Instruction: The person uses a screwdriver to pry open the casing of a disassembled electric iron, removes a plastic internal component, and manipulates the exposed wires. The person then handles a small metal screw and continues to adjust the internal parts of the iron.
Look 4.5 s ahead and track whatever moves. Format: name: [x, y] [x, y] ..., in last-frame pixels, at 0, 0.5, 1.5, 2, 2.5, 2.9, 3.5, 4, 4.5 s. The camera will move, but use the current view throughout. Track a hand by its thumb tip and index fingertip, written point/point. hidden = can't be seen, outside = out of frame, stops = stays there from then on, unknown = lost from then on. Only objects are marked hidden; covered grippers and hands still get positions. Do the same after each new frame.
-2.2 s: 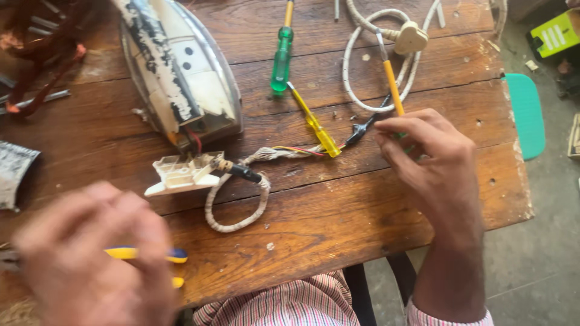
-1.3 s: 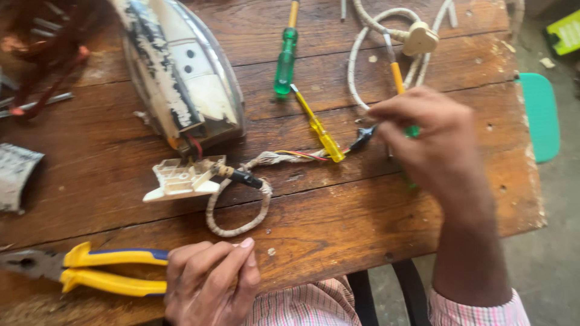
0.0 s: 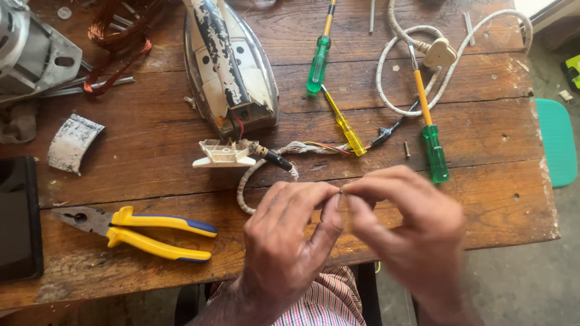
small metal screw: [341, 190] [347, 191] [359, 191] [355, 189] [361, 191] [360, 190] [361, 182] [358, 183] [365, 190]
left hand: [338, 202]/[329, 186] [342, 216]/[346, 186] [349, 204]/[347, 182] [352, 210]/[348, 187] [352, 203]/[350, 187] [355, 199]/[348, 186] [351, 194]/[348, 179] [350, 192]/[351, 183] [358, 201]/[355, 188]
right hand: [351, 199]/[356, 180] [368, 201]/[369, 193] [364, 198]/[361, 186] [365, 196]/[364, 187] [370, 196]/[369, 187] [370, 193]/[373, 189] [371, 190]/[372, 176] [369, 190]/[370, 181] [367, 192]/[368, 189]

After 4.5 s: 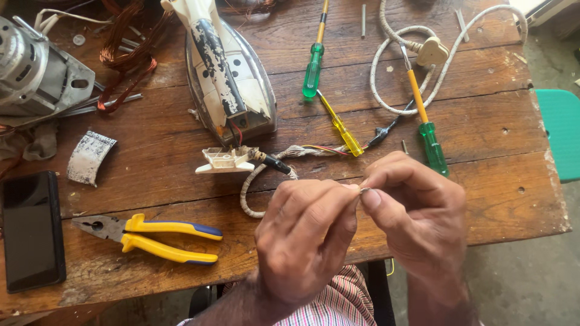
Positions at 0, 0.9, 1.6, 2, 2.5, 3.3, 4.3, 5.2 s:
small metal screw: [362, 189] [361, 189] [347, 196] [340, 200] [345, 201] [339, 197] hidden [358, 179]
left hand: [355, 200]/[350, 186] [353, 199]/[349, 185] [341, 213]/[337, 192] [331, 206]/[338, 195] [338, 211]/[340, 196] [331, 210]/[334, 193] [348, 184]/[343, 173] [357, 196]/[352, 173]
right hand: [366, 191]/[367, 188] [370, 192]/[368, 186] [350, 201]/[351, 196] [344, 204]/[349, 188] [350, 207]/[355, 194] [345, 204]/[346, 189] [355, 185]/[360, 168] [364, 185]/[362, 179]

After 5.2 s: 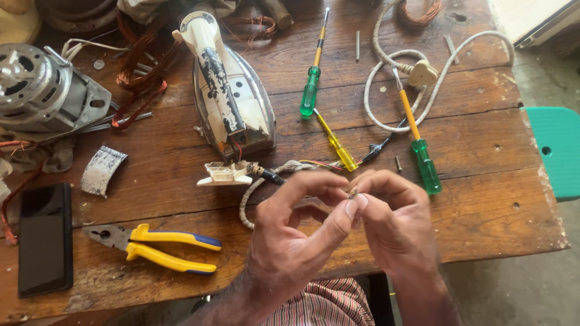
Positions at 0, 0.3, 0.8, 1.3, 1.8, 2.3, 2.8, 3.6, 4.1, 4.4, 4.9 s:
small metal screw: [353, 193] [351, 199] [350, 202] [350, 204] [351, 204] [347, 213] [341, 209] [339, 221] [347, 216] stops
left hand: [349, 209]/[345, 187] [343, 217]/[341, 201] [339, 192]/[341, 192] [344, 216]/[343, 199] [347, 220]/[342, 203] [345, 224]/[336, 211] [341, 223]/[333, 208] [331, 234]/[328, 222] [336, 226]/[335, 215] [335, 218]/[339, 213] [338, 217]/[345, 216]
right hand: [360, 199]/[358, 193] [356, 204]/[356, 191] [354, 207]/[354, 203] [360, 213]/[362, 201] [358, 208]/[357, 197] [355, 209]/[354, 200] [349, 215]/[349, 204] [347, 229]/[345, 215] [359, 217]/[359, 207] [354, 213]/[350, 208] [354, 220]/[354, 214]

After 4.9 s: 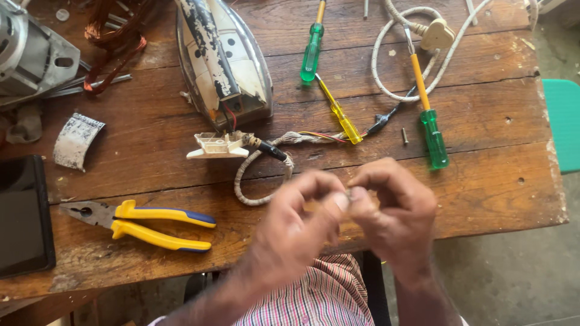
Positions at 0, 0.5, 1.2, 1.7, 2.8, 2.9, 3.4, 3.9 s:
small metal screw: [349, 194] [345, 186] [343, 181] [341, 199] [358, 173] [359, 160] [372, 164] hidden
left hand: [341, 193]/[346, 192] [329, 189]/[336, 189] [341, 200]/[340, 183] [336, 213]/[332, 197] [323, 197]/[314, 189] [325, 196]/[321, 187] [312, 186]/[322, 174] [321, 188]/[326, 170]
right hand: [355, 195]/[355, 189] [358, 197]/[354, 176] [354, 185]/[354, 176] [346, 208]/[348, 197] [365, 174]/[369, 168] [369, 163]/[373, 156] [375, 174]/[382, 145] [360, 194]/[355, 176]

